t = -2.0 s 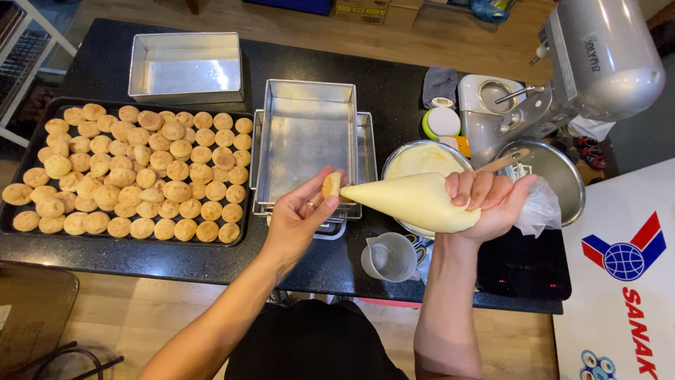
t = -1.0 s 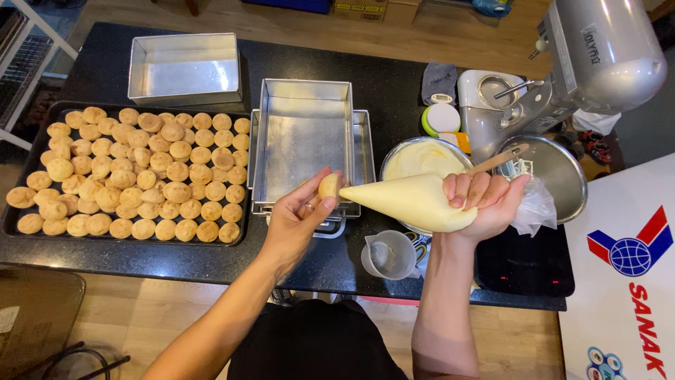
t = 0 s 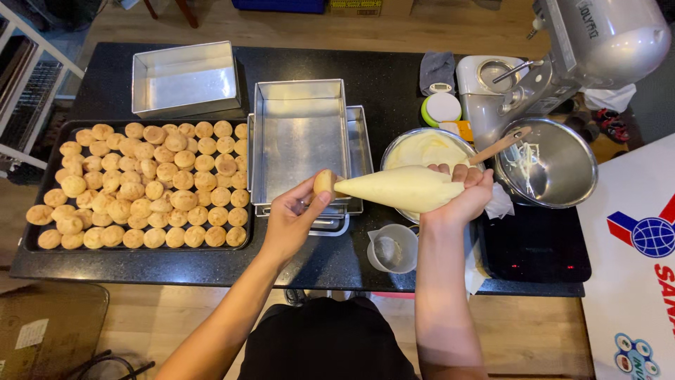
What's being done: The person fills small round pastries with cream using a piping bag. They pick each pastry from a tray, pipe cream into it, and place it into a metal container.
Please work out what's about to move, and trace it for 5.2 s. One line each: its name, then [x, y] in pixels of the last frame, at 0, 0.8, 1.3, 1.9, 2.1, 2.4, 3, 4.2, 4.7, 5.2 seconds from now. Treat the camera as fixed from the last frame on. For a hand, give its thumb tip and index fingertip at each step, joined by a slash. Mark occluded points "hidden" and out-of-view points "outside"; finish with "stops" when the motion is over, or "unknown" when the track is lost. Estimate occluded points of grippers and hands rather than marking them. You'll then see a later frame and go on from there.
cream-filled piping bag: [408, 188] [421, 183] [439, 193] [484, 201] [484, 205] [484, 204] [431, 184] [401, 182] stops
small round golden pastry: [324, 184] [292, 161] [273, 185] stops
small round golden pastry: [242, 147] [242, 147] [242, 147] [242, 147] [242, 147] [243, 134] [230, 133] [312, 177] stops
left hand: [328, 196]/[328, 172] [298, 177]/[298, 155] [280, 169]/[285, 162] [228, 165]/[217, 155] [228, 144]/[221, 136] [244, 137]/[241, 134] [228, 138]/[226, 128] [315, 193]/[309, 160] [317, 193]/[311, 161] [317, 196]/[312, 165]
right hand: [491, 170]/[469, 187] [496, 179]/[480, 189] [507, 192]/[496, 188] [525, 199]/[529, 192] [520, 201]/[528, 198] [526, 205]/[526, 202] [484, 169]/[480, 173] [531, 155]/[471, 185] [530, 149]/[472, 180] [521, 151]/[470, 179]

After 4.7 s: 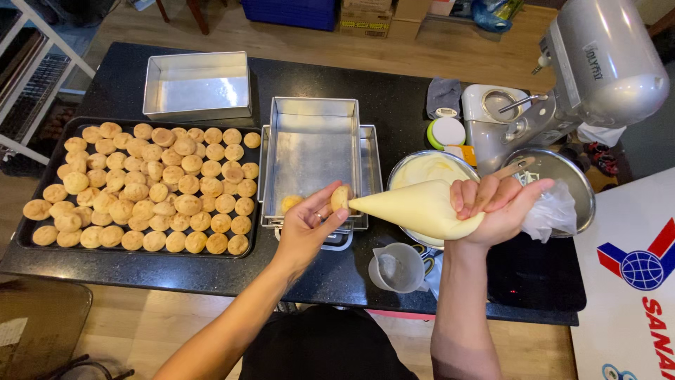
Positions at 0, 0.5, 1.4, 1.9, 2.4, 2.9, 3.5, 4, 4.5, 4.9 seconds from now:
cream-filled piping bag: [425, 208] [422, 211] [422, 210] [424, 202] [418, 187] [451, 201] [474, 215] [488, 232] [521, 261] [537, 271]
small round golden pastry: [340, 198] [340, 203] [340, 205] [343, 199] [341, 183] [345, 180] [349, 179] stops
left hand: [345, 215]/[340, 183] [346, 217]/[340, 186] [344, 218]/[340, 189] [346, 212]/[342, 184] [342, 190]/[343, 174] [348, 188]/[346, 163] [308, 147]/[350, 146] [353, 232]/[381, 204] [413, 251]/[414, 218] [431, 242]/[433, 201]
right hand: [554, 190]/[497, 214] [545, 191]/[495, 213] [544, 188]/[492, 207] [542, 186]/[496, 199] [518, 184]/[487, 188] [540, 207]/[518, 216] [565, 233]/[541, 235] [581, 250]/[560, 253] [610, 280]/[596, 288] [623, 290]/[608, 297]

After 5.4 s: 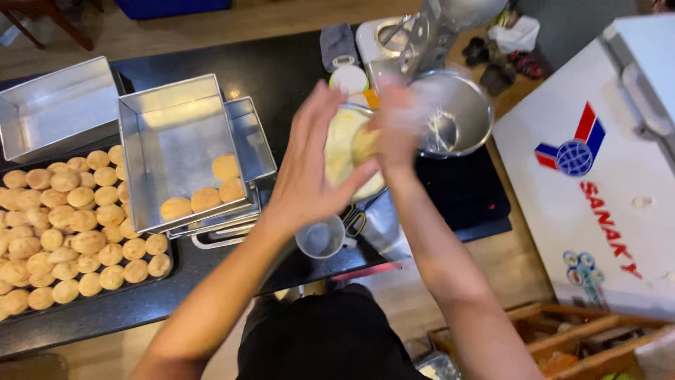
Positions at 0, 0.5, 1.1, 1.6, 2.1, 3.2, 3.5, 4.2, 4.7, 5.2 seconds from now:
cream-filled piping bag: [369, 142] [350, 130] [376, 147] [381, 151] [407, 181] [326, 150] [307, 150] [283, 156] [262, 148] [287, 157]
small round golden pastry: [143, 159] [143, 159] [143, 159] [143, 159] [143, 159] [143, 159] [146, 149] [96, 150] [142, 161] [184, 162]
left hand: [357, 167]/[335, 114] [348, 70]/[371, 109] [433, 171]/[432, 151] [373, 172]/[370, 131] [353, 174]/[341, 115] [143, 200]/[137, 191] [155, 158]/[149, 149] [102, 154]/[95, 146] [134, 168]/[143, 141] [187, 180]/[186, 146]
right hand: [391, 100]/[390, 106] [357, 115]/[349, 93] [413, 131]/[401, 121] [403, 127]/[385, 120] [468, 167]/[435, 169] [352, 133]/[337, 129] [334, 137]/[318, 132] [333, 130]/[304, 143] [332, 108]/[299, 136] [369, 111]/[332, 150]

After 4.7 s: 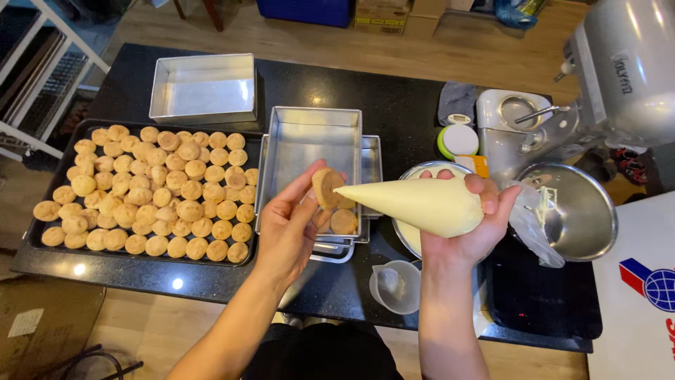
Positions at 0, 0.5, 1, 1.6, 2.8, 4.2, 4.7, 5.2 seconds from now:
cream-filled piping bag: [427, 204] [458, 225] [460, 226] [456, 222] [516, 264] [490, 279] [514, 294] [495, 258]
small round golden pastry: [328, 188] [365, 201] [369, 204] [366, 203] [446, 236] [437, 230] [299, 179] [305, 188]
left hand: [317, 192]/[323, 163] [359, 218]/[357, 179] [367, 219]/[365, 183] [366, 218]/[365, 183] [446, 249]/[443, 212] [436, 235]/[428, 217] [304, 191]/[294, 152] [271, 163]/[268, 140]
right hand: [523, 193]/[486, 213] [579, 217]/[524, 243] [579, 206]/[524, 241] [565, 201]/[515, 236] [612, 290]/[571, 290] [563, 317]/[524, 308] [609, 348]/[558, 329] [598, 291]/[554, 287]

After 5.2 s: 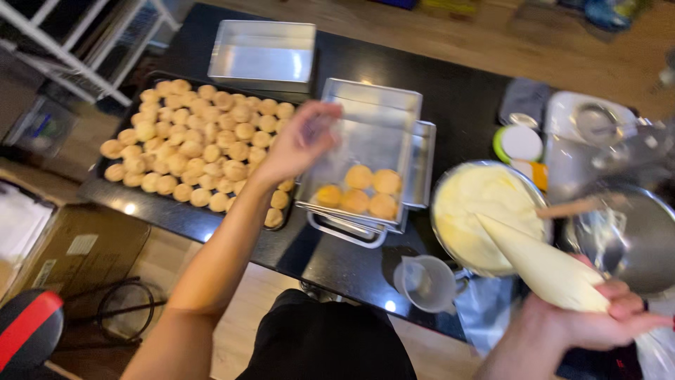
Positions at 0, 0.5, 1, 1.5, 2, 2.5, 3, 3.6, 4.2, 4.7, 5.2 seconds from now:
cream-filled piping bag: [548, 270] [580, 252] [566, 283] [567, 277] [516, 237] [517, 234] [526, 235] [529, 235] [522, 235] [533, 243] [545, 265]
small round golden pastry: [296, 144] [296, 144] [296, 144] [303, 140] [376, 155] [423, 184] [432, 191] [434, 193] [432, 194] [448, 199] [466, 216]
left hand: [329, 140]/[329, 116] [294, 153]/[291, 139] [281, 145]/[279, 133] [299, 135]/[302, 132] [361, 159]/[361, 132] [412, 195]/[423, 163] [428, 207]/[434, 173] [432, 206]/[439, 175] [431, 206]/[437, 177] [451, 220]/[455, 184] [472, 234]/[477, 206]
right hand: [668, 327]/[614, 313] [654, 280]/[623, 279] [653, 327]/[622, 315] [652, 338]/[619, 308] [632, 265]/[590, 261] outside/[602, 272] outside/[614, 267] outside/[610, 267] [672, 242]/[602, 262] [666, 261]/[611, 271] [663, 298]/[619, 300]

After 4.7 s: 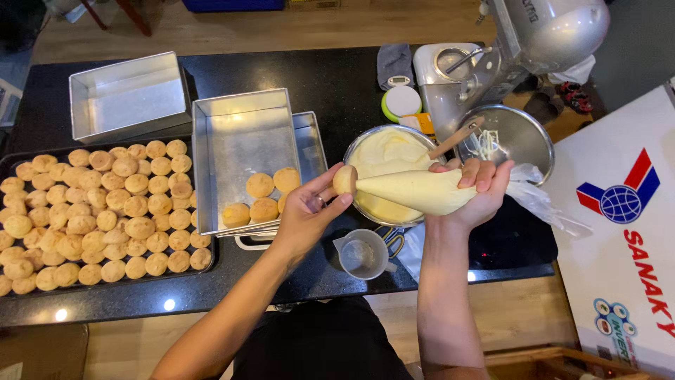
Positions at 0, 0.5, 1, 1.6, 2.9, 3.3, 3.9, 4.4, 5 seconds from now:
cream-filled piping bag: [424, 191] [444, 206] [473, 231] [479, 210] [378, 176] [385, 172] [363, 166] [324, 168] [365, 186]
small round golden pastry: [345, 180] [372, 189] [288, 160] [224, 187] stops
small round golden pastry: [125, 166] [125, 166] [125, 166] [125, 166] [125, 166] [114, 161] [121, 150] [221, 167] [274, 178]
left hand: [348, 198]/[343, 165] [374, 203]/[372, 178] [298, 181]/[291, 155] [147, 172]/[138, 158] [144, 179]/[129, 175] [134, 167]/[113, 164] [119, 148]/[108, 145] [201, 172]/[212, 146] [270, 195]/[270, 159]
right hand: [516, 167]/[482, 191] [531, 196]/[501, 211] [553, 236]/[531, 248] [537, 213]/[518, 218] [391, 163]/[408, 161] [430, 159]/[422, 163] [417, 127]/[398, 152] [413, 130]/[376, 161] [478, 142]/[425, 193]

